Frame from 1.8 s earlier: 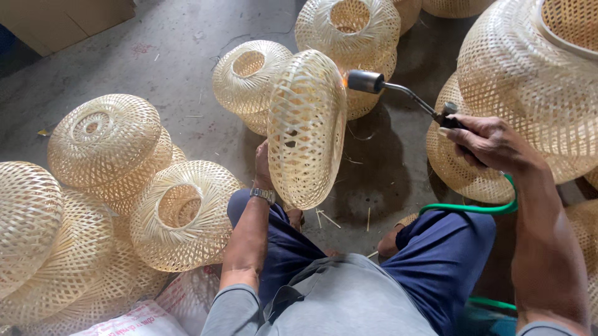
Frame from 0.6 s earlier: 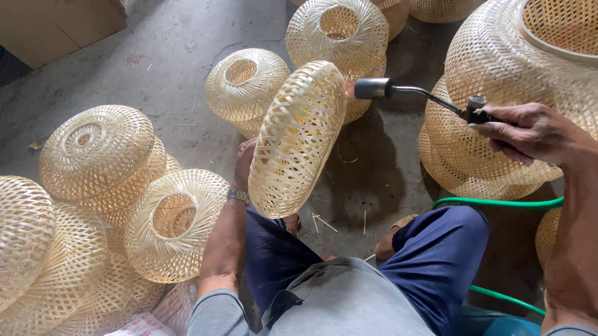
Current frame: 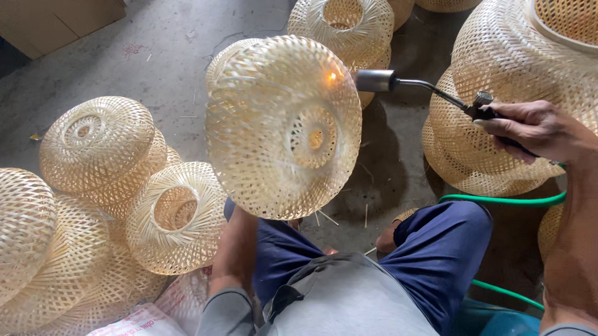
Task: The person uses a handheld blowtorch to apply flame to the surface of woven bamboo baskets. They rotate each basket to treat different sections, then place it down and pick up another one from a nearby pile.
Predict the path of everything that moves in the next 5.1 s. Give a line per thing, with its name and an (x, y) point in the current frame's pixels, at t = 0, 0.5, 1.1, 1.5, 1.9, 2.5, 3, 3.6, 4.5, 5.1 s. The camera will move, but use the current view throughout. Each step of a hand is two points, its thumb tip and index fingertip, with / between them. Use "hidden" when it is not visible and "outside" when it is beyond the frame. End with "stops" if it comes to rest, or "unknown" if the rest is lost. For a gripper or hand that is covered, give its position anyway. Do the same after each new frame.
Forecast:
woven bamboo basket: (283, 128) (276, 121) (268, 120) (253, 111) (253, 111) (239, 98) (244, 96) (280, 105) (273, 113) (268, 108)
blowtorch with green hose: (456, 103) (433, 115) (426, 114) (420, 131) (414, 124) (406, 143) (404, 129) (425, 103) (399, 123) (399, 127)
left hand: (247, 135)/(260, 130) (247, 139)/(260, 131) (252, 144)/(266, 134) (244, 138)/(255, 126) (233, 142)/(243, 127) (216, 128)/(228, 111) (217, 121)/(237, 107) (237, 123)/(255, 118) (242, 127)/(253, 118) (231, 131)/(247, 121)
right hand: (484, 122)/(479, 128) (465, 135)/(457, 136) (450, 137)/(443, 131) (448, 148)/(441, 143) (442, 152)/(432, 144) (429, 163)/(421, 163) (432, 150)/(427, 159) (444, 119)/(438, 129) (435, 147)/(426, 150) (425, 142)/(422, 149)

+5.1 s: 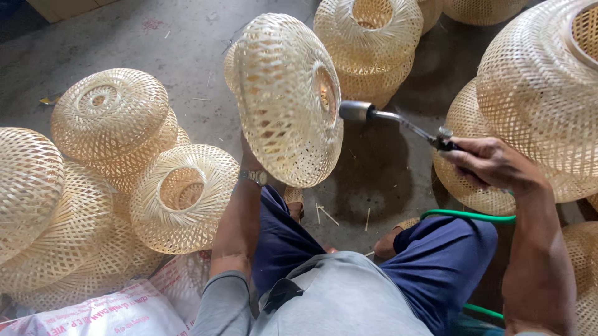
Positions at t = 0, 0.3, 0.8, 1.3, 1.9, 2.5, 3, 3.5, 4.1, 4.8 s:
woven bamboo basket: (289, 100) (293, 96) (266, 87) (296, 101) (278, 98) (296, 91) (325, 129) (272, 84) (293, 101) (308, 103)
blowtorch with green hose: (423, 134) (431, 83) (435, 139) (438, 117) (471, 109) (444, 138) (484, 89) (443, 151) (434, 118) (385, 91)
left hand: (249, 119)/(266, 111) (254, 119)/(272, 113) (249, 109)/(264, 100) (256, 117)/(272, 110) (259, 119)/(273, 112) (265, 107)/(277, 103) (281, 131)/(294, 134) (253, 108)/(267, 100) (294, 119)/(291, 114) (337, 145)/(330, 127)
right hand: (448, 152)/(444, 159) (461, 110)/(454, 120) (461, 161)/(451, 157) (477, 140)/(470, 149) (500, 130)/(490, 138) (482, 156)/(481, 167) (517, 108)/(503, 114) (477, 165)/(470, 171) (467, 142)/(463, 148) (410, 116)/(403, 114)

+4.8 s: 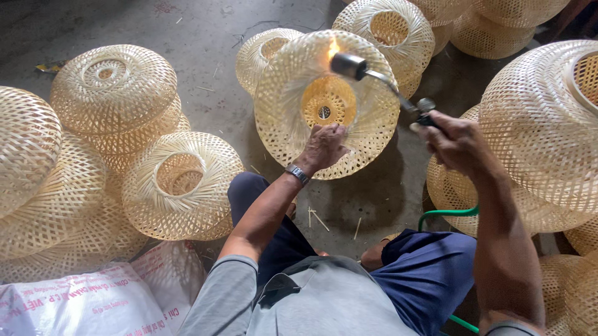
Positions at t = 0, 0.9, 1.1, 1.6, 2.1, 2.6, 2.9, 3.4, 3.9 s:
woven bamboo basket: (326, 105) (162, 139) (156, 155) (151, 156) (142, 163) stops
blowtorch with green hose: (406, 104) (416, 107) (416, 103) (448, 138) (315, 110) (225, 99) (201, 96) (168, 175) (322, 101)
left hand: (346, 150)/(343, 131) (216, 143)/(193, 129) (201, 158)/(177, 144) (198, 159)/(171, 141) (291, 185)/(280, 161) (293, 179)/(281, 159) (291, 178)/(279, 158) (288, 177)/(280, 163) (299, 182)/(291, 163)
right hand: (427, 130)/(419, 128) (394, 153)/(394, 160) (408, 150)/(408, 161) (442, 146)/(442, 163) (342, 135)/(336, 126) (246, 113)/(250, 113) (219, 108)/(229, 107) (195, 182)/(202, 165) (348, 126)/(355, 125)

